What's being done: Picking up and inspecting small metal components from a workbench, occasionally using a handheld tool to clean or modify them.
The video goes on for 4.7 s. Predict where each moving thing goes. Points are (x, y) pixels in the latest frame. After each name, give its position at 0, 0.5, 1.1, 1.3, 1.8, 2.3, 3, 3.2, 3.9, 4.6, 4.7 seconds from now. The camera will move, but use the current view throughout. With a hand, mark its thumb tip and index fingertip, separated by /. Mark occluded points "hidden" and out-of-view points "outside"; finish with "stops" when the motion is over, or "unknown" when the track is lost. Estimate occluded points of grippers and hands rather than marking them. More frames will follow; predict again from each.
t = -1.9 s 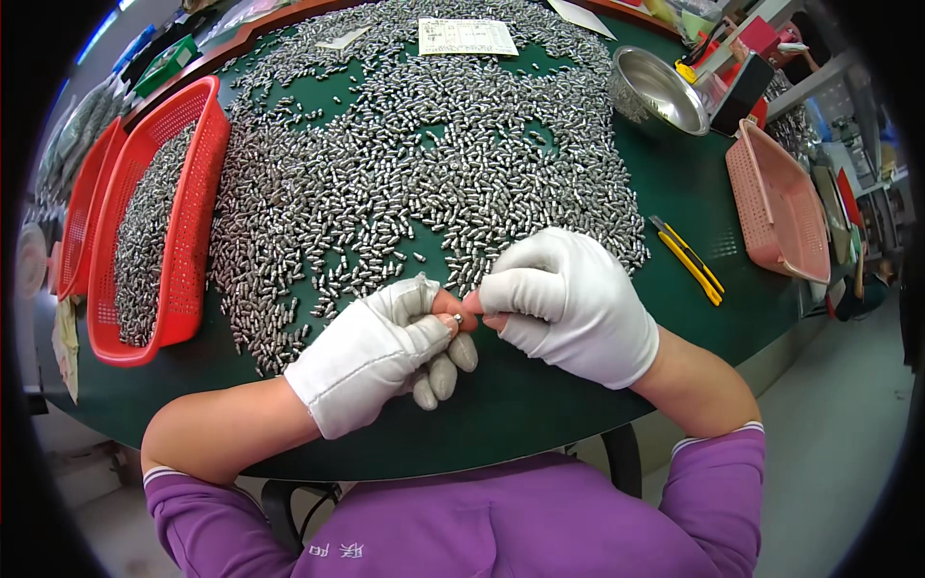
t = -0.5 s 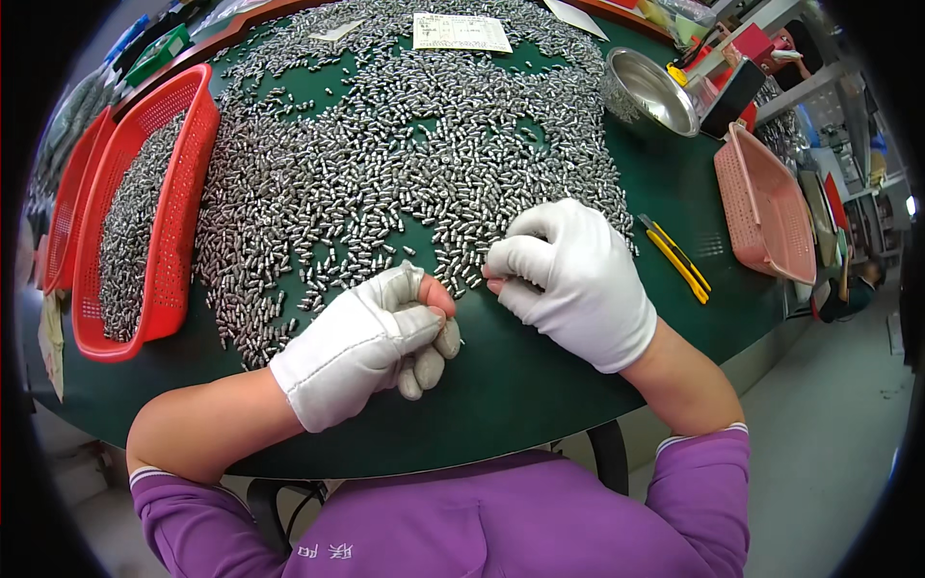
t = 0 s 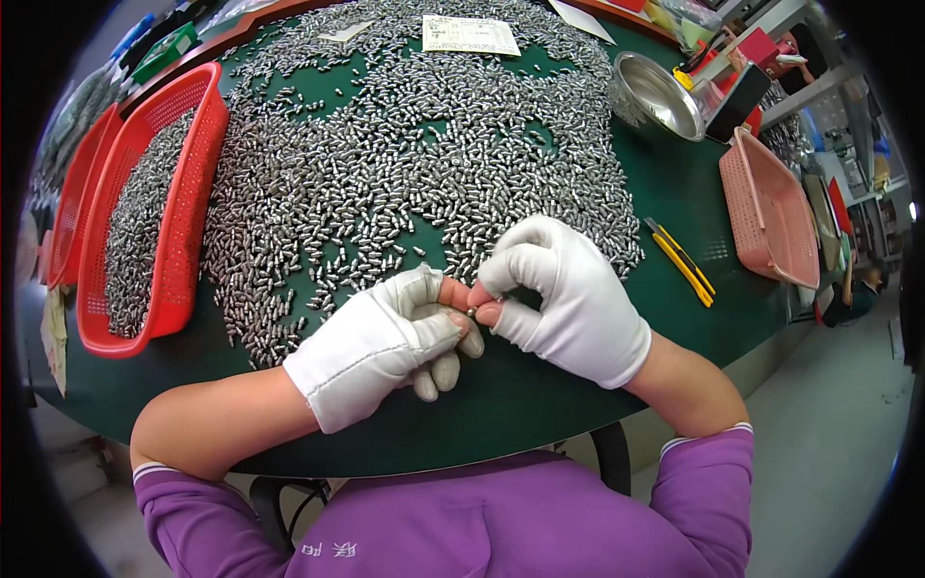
yellow utility knife: (681, 262) (681, 262) (677, 252) (679, 265) (498, 438) (455, 434) (457, 433) (449, 433) (668, 284) (709, 281) (709, 281)
small silver metal component: (471, 311) (464, 312) (415, 393) (415, 396) (416, 409) (416, 420) (418, 420) (413, 418) hidden hidden hidden
left hand: (469, 313)/(465, 316) (465, 308)/(462, 318) (404, 387)/(396, 391) (398, 397)/(392, 403) (402, 411)/(403, 405) (408, 430)/(400, 426) (407, 430)/(396, 430) (403, 429)/(392, 429) (407, 418)/(400, 418) (308, 375)/(298, 365) (321, 379)/(314, 370)
right hand: (482, 314)/(489, 293) (487, 317)/(487, 299) (674, 250)/(686, 227) (681, 278)/(697, 263) (525, 467)/(510, 420) (502, 472)/(460, 427) (513, 467)/(466, 424) (512, 468)/(462, 427) (670, 327)/(679, 262) (415, 253)/(385, 199) (360, 190)/(340, 165)

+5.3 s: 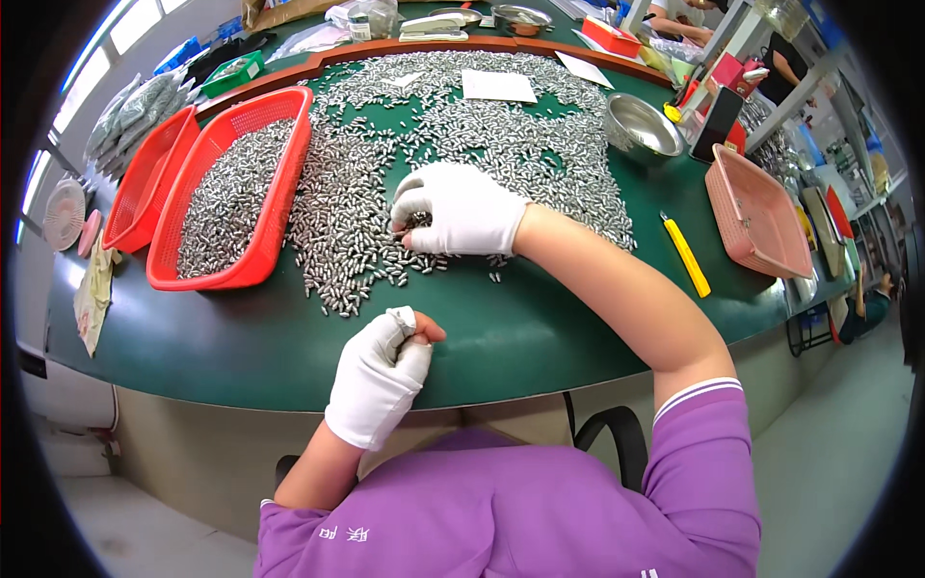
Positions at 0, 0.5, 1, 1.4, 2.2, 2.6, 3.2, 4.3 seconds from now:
left hand: (417, 340)/(433, 340) (464, 352)/(466, 347) (491, 348)/(493, 346) (494, 350)/(496, 345) (497, 349)/(491, 354) (497, 352)/(499, 347) (494, 350)/(496, 348) (216, 197)/(221, 193)
right hand: (411, 243)/(409, 229) (454, 287)/(447, 267) (479, 225)/(471, 209) (483, 231)/(468, 198) (503, 328)/(467, 287) (493, 144)/(485, 122) (469, 249)/(440, 219) (599, 303)/(600, 291)

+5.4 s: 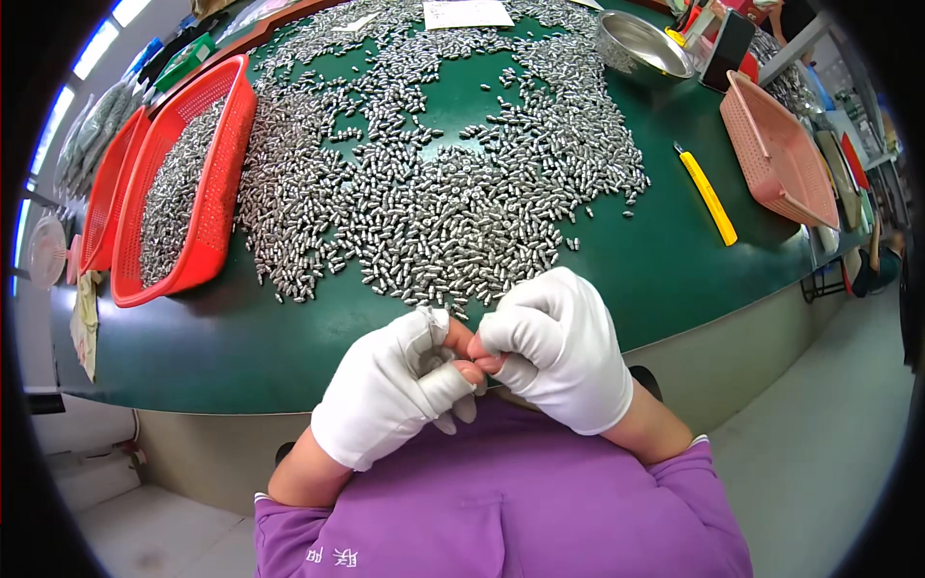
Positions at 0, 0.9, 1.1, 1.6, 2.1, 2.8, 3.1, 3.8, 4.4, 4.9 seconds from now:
small silver metal component: (474, 361) (455, 343) (456, 343) (449, 342) (409, 326) hidden hidden hidden hidden hidden
left hand: (476, 363)/(478, 355) (447, 337)/(461, 347) (449, 337)/(460, 347) (443, 340)/(451, 348) (412, 324)/(415, 320) (420, 324)/(422, 308) (456, 342)/(463, 329) (447, 333)/(454, 341) (441, 340)/(446, 320) (462, 340)/(469, 348)
right hand: (479, 353)/(489, 340) (474, 354)/(481, 342) (470, 353)/(481, 344) (479, 338)/(477, 336) (499, 324)/(502, 318) (494, 334)/(504, 331) (487, 346)/(494, 335) (490, 339)/(496, 331) (518, 308)/(524, 298) (477, 349)/(491, 336)

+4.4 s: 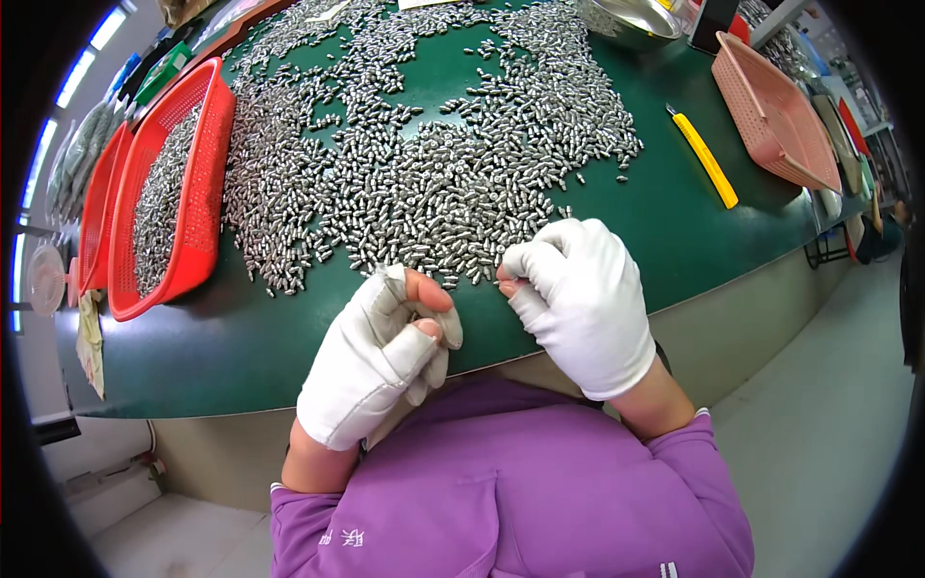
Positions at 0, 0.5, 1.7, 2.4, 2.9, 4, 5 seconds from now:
small silver metal component: hidden hidden hidden hidden (463, 344) (457, 331) (463, 323)
left hand: (434, 321)/(438, 300) (456, 320)/(464, 327) (424, 311)/(433, 296) (422, 315)/(430, 300) (460, 334)/(461, 322) (456, 329)/(448, 320) (464, 327)/(453, 320)
right hand: (514, 283)/(518, 272) (473, 328)/(485, 314) (523, 267)/(530, 261) (644, 228)/(649, 217) (472, 348)/(475, 330) (465, 340)/(474, 331) (558, 258)/(574, 249)

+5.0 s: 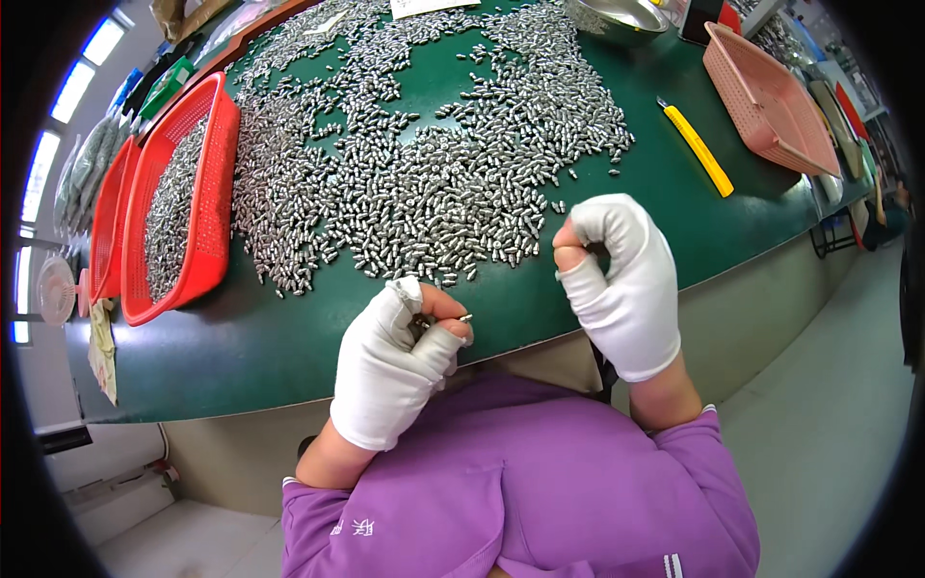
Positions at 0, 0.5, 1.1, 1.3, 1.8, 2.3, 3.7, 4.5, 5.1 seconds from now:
small silver metal component: (464, 318) (462, 320) (450, 319) (384, 299) (325, 299) (335, 308) (398, 304) hidden hidden
left hand: (465, 321)/(454, 314) (459, 318)/(453, 319) (444, 314)/(438, 315) (379, 297)/(377, 293) (297, 297)/(328, 291) (318, 304)/(336, 308) (390, 316)/(382, 286) (453, 319)/(450, 313) (449, 309)/(447, 310)
right hand: (553, 251)/(567, 242) (488, 333)/(493, 324) (585, 227)/(589, 224) (665, 226)/(654, 206) (500, 336)/(471, 307) (672, 253)/(661, 227) (563, 262)/(558, 249) (461, 334)/(469, 316) (467, 336)/(469, 320)

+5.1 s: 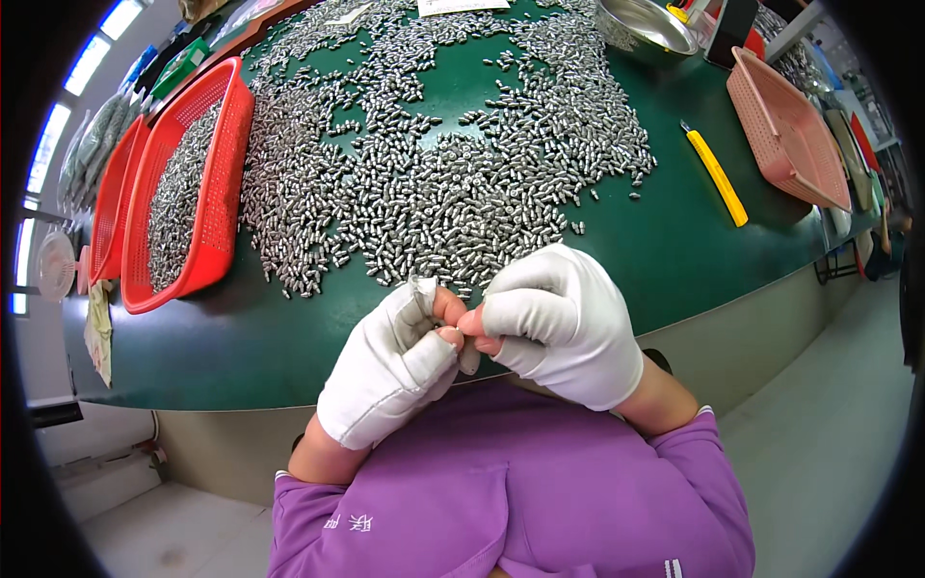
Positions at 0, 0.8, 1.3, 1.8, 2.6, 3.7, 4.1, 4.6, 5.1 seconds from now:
yellow utility knife: (717, 175) (717, 175) (717, 175) (717, 175) (717, 175) (730, 174) (538, 341) (508, 355) (504, 355)
left hand: (462, 324)/(460, 324) (451, 327)/(450, 306) (460, 323)/(460, 319) (459, 324)/(459, 321) (466, 327)/(457, 324) (452, 344)/(447, 335) (440, 343)/(440, 339) (442, 345)/(440, 342) (445, 348)/(437, 346)
right hand: (479, 353)/(484, 338) (507, 299)/(513, 292) (484, 332)/(491, 326) (481, 333)/(490, 318) (482, 332)/(504, 324) (742, 196)/(750, 191) (578, 389)/(557, 339) (568, 402)/(524, 358) (571, 403)/(518, 360)

